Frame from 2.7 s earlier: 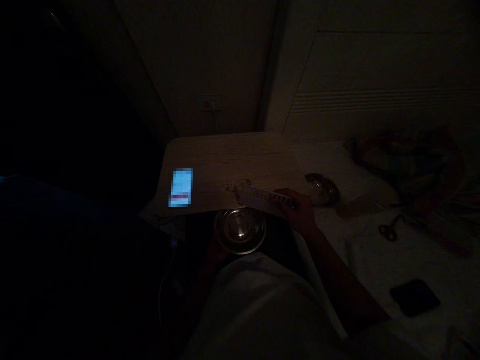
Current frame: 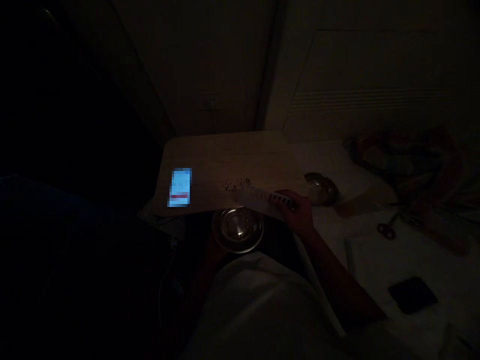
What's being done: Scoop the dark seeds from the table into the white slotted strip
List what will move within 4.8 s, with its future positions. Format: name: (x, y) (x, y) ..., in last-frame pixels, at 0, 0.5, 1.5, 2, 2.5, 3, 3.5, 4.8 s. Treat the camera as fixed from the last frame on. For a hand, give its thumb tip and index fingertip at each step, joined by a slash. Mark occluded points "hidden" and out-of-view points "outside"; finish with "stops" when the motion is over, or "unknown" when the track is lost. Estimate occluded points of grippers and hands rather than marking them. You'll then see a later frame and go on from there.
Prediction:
white slotted strip: (266, 200) (282, 175) (249, 173) (259, 170) (240, 189) (245, 184) (265, 164) (262, 176)
right hand: (275, 201)/(273, 197) (288, 183)/(289, 179) (253, 179)/(254, 174) (266, 172)/(269, 170) (247, 187)/(249, 184) (253, 180)/(254, 178) (280, 158)/(277, 158) (271, 180)/(273, 174)

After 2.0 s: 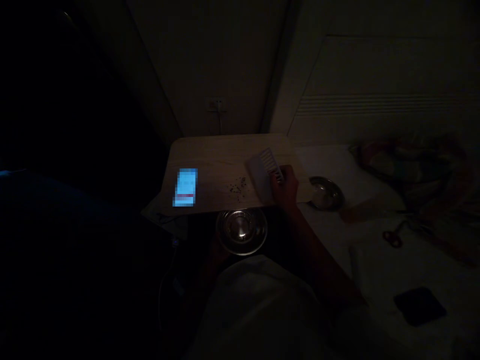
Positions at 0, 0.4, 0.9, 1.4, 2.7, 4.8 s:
white slotted strip: (265, 172) (245, 191) (251, 186) (270, 166) (267, 178) (255, 191)
right hand: (273, 175)/(275, 172) (253, 189)/(254, 186) (258, 181)/(260, 180) (287, 160)/(283, 161) (277, 182)/(279, 177) (266, 194)/(264, 188)

